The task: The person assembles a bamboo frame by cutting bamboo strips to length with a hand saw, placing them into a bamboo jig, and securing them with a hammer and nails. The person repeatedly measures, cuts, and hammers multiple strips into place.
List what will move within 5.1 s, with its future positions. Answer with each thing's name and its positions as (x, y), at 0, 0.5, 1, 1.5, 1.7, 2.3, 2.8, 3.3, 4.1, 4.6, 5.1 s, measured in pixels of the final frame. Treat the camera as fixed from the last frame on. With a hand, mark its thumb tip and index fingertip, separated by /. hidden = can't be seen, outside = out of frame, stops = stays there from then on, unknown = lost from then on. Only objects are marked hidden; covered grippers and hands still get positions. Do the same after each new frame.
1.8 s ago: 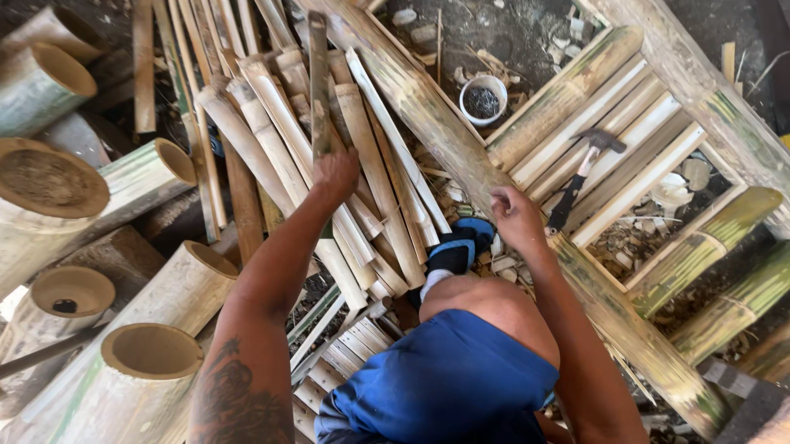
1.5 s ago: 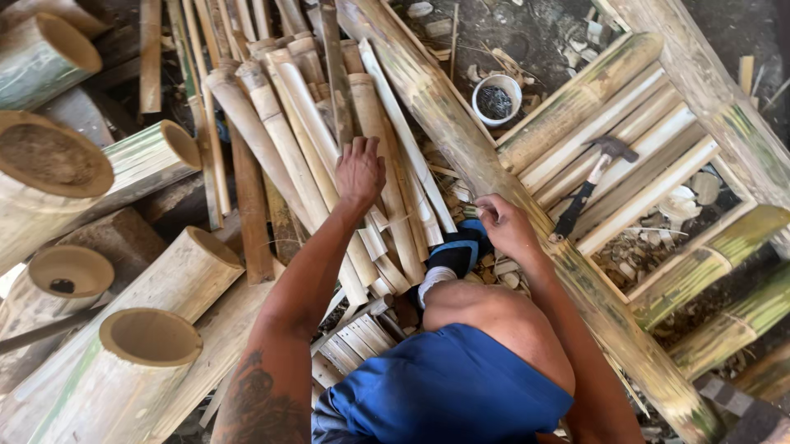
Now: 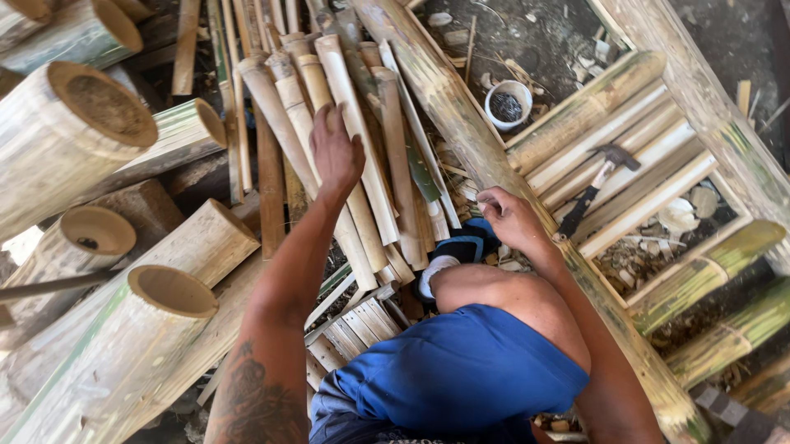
bamboo strip with blue-grey streak: hidden hidden (308, 176) (484, 118) (569, 147) (690, 246) (679, 245) (673, 248) (677, 246) (734, 269) (710, 416)
split bamboo strip with white inner face: (358, 139) (412, 129) stops
left hand: (355, 141)/(338, 108) (368, 179)/(338, 152) (327, 177)/(291, 167) (476, 149)/(462, 129) (583, 183)/(622, 158) (662, 244)/(666, 267) (637, 245)/(665, 275) (612, 266)/(643, 284) (613, 269)/(641, 282) (673, 343)/(702, 339) outside
right hand: (482, 207)/(481, 196) (467, 215)/(463, 203) (467, 213)/(463, 202) (569, 195)/(584, 170) (672, 237)/(719, 227) (625, 294)/(655, 290) (619, 286)/(634, 287) (615, 287)/(628, 294) (608, 287)/(610, 290) (677, 365)/(682, 361) outside

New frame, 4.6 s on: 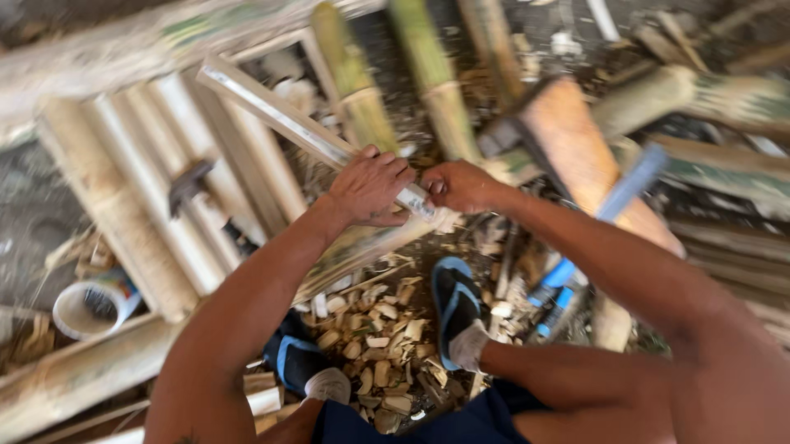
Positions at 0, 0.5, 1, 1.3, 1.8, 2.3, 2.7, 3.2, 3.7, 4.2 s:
machete with blue handle: (605, 220) (606, 205) (603, 165) (598, 166) (672, 133) (663, 158) (657, 157) (648, 143) (620, 183) (610, 221)
bamboo strip with blue-grey streak: (318, 139) (486, 180) (487, 199) (490, 201) (546, 206) (565, 228) (555, 232) (545, 207) (517, 214) (369, 155)
left hand: (401, 220)/(400, 181) (576, 180)/(549, 158) (570, 196)/(541, 162) (573, 195)/(549, 159) (533, 227)/(529, 217) (570, 233)/(572, 219) (561, 235)/(561, 214) (538, 232)/(538, 220) (523, 223)/(522, 196) (368, 157)/(351, 140)
right hand: (430, 206)/(427, 195) (559, 250)/(586, 248) (590, 235)/(607, 215) (586, 236)/(598, 219) (622, 206)/(630, 199) (625, 200)/(644, 198) (618, 196)/(637, 192) (603, 200)/(618, 198) (560, 222)/(565, 228) (397, 208)/(404, 188)

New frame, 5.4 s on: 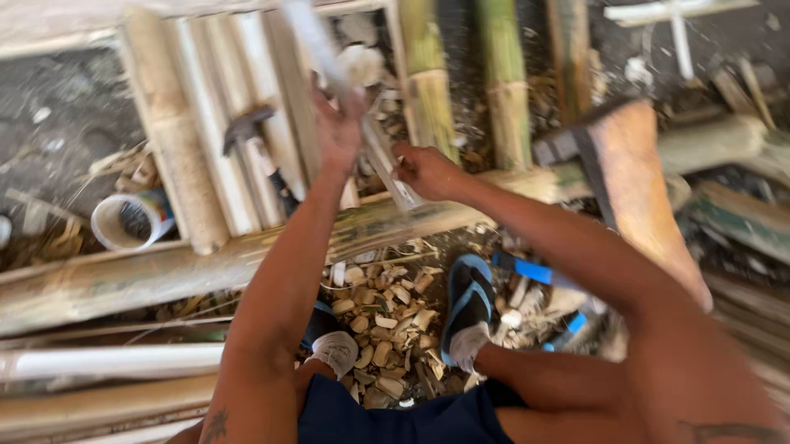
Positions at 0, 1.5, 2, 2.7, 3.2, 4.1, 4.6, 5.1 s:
machete with blue handle: (580, 290) outside (725, 217) (753, 194) (736, 185) (648, 256) stops
bamboo strip with blue-grey streak: (348, 105) (545, 212) (544, 218) (555, 208) (550, 208) (517, 149) (363, 142) (361, 131)
left hand: (356, 96)/(312, 79) (600, 218)/(587, 206) (599, 220)/(588, 210) (597, 218)/(595, 205) (591, 222)/(587, 200) (561, 120)/(511, 77) (263, 212)/(257, 200) (255, 221)/(255, 210)
right hand: (392, 173)/(395, 156) (700, 274)/(710, 267) (664, 269)/(676, 267) (684, 269)/(702, 267) (666, 264)/(685, 261) (511, 244)/(514, 212) (375, 183)/(375, 176) (378, 178)/(382, 179)

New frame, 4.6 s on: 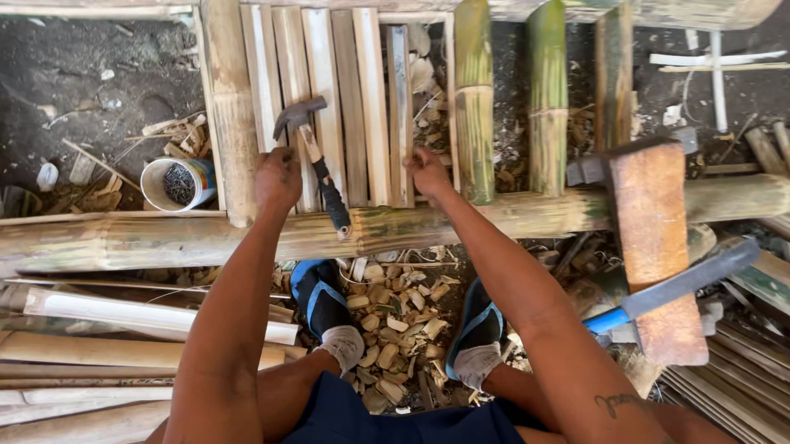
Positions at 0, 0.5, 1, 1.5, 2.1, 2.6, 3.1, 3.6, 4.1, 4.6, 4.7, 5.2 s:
claw hammer with black grip: (318, 164) (318, 164) (305, 156) (301, 153) (402, 183) (443, 221) (428, 224) (443, 200) (436, 173) (435, 171) (435, 172) (441, 233)
bamboo strip with blue-grey streak: (400, 117) (400, 108) (389, 100) stops
left hand: (295, 161)/(291, 149) (285, 168)/(288, 158) (175, 160)/(177, 160) (173, 183)/(176, 178) (259, 152)/(256, 146) (393, 193)/(395, 188) (394, 191)/(396, 185) (389, 189)/(403, 164) stops
right hand: (403, 158)/(404, 153) (407, 155)/(410, 158) (299, 203)/(312, 169) (297, 197)/(309, 179) (400, 214)/(408, 191) (449, 242)/(454, 235) (436, 243)/(446, 244) (445, 205)/(440, 214) (437, 173)/(426, 184) (435, 173)/(426, 184) (433, 175)/(427, 187) (443, 246)/(451, 242)

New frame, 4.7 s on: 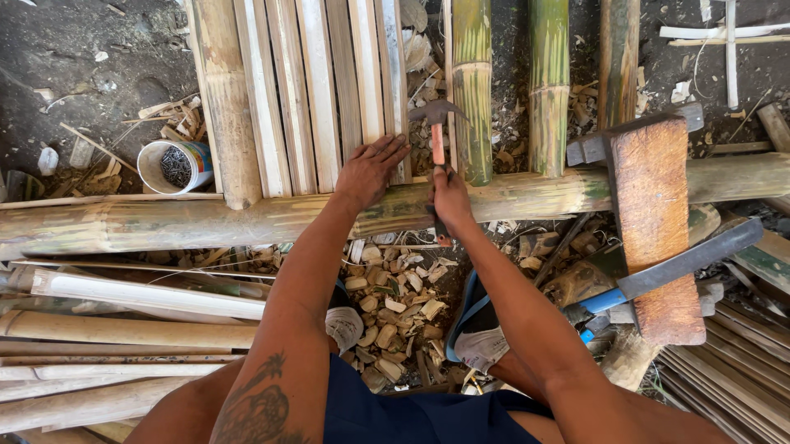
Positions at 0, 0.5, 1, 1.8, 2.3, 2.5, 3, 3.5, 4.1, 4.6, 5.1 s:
claw hammer with black grip: (438, 163) (441, 226) (443, 219) (453, 239) (365, 184) (285, 169) (260, 158) (282, 156) (440, 37) (428, 18) (447, 1)
left hand: (388, 176)/(407, 147) (391, 174)/(406, 152) (392, 173)/(409, 151) (390, 165)/(406, 146) (306, 154)/(314, 145) (189, 150)/(188, 145) (167, 161)/(170, 159) (175, 129)/(173, 121) outside (390, 4)/outside (424, 91)/(394, 45)
right hand: (437, 165)/(430, 178) (445, 238)/(454, 234) (446, 234)/(453, 227) (455, 241)/(451, 227) (377, 198)/(386, 195) (308, 182)/(318, 185) (284, 172)/(302, 181) (303, 172)/(308, 180) (445, 70)/(450, 70) (431, 56)/(437, 52) (444, 42)/(451, 38)

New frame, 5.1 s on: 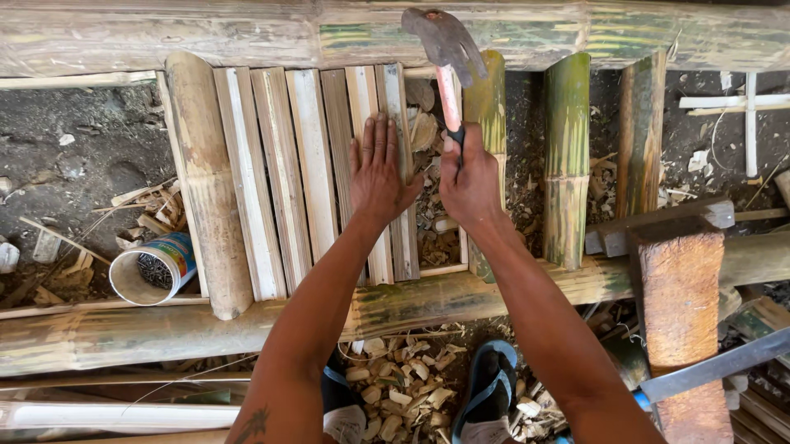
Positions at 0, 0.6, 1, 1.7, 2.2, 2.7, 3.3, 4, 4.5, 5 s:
claw hammer with black grip: (454, 121) (461, 147) (444, 139) (436, 118) (312, 242) (325, 258) stops
pale cream bamboo strip: hidden hidden hidden hidden hidden outside outside (420, 183) (418, 174) (426, 172)
left hand: (423, 175)/(388, 122) (418, 176)/(386, 125) (417, 175)/(385, 126) (398, 188)/(389, 147) (214, 327)/(212, 305) outside outside (403, 257)/(415, 217) (421, 256)/(418, 201) (425, 257)/(423, 199)
right hand: (448, 144)/(456, 139) (451, 165)/(450, 155) (432, 143)/(438, 133) (433, 155)/(436, 153) (314, 285)/(315, 260) outside outside (426, 253)/(427, 235) (424, 240)/(425, 221) (432, 233)/(432, 220)

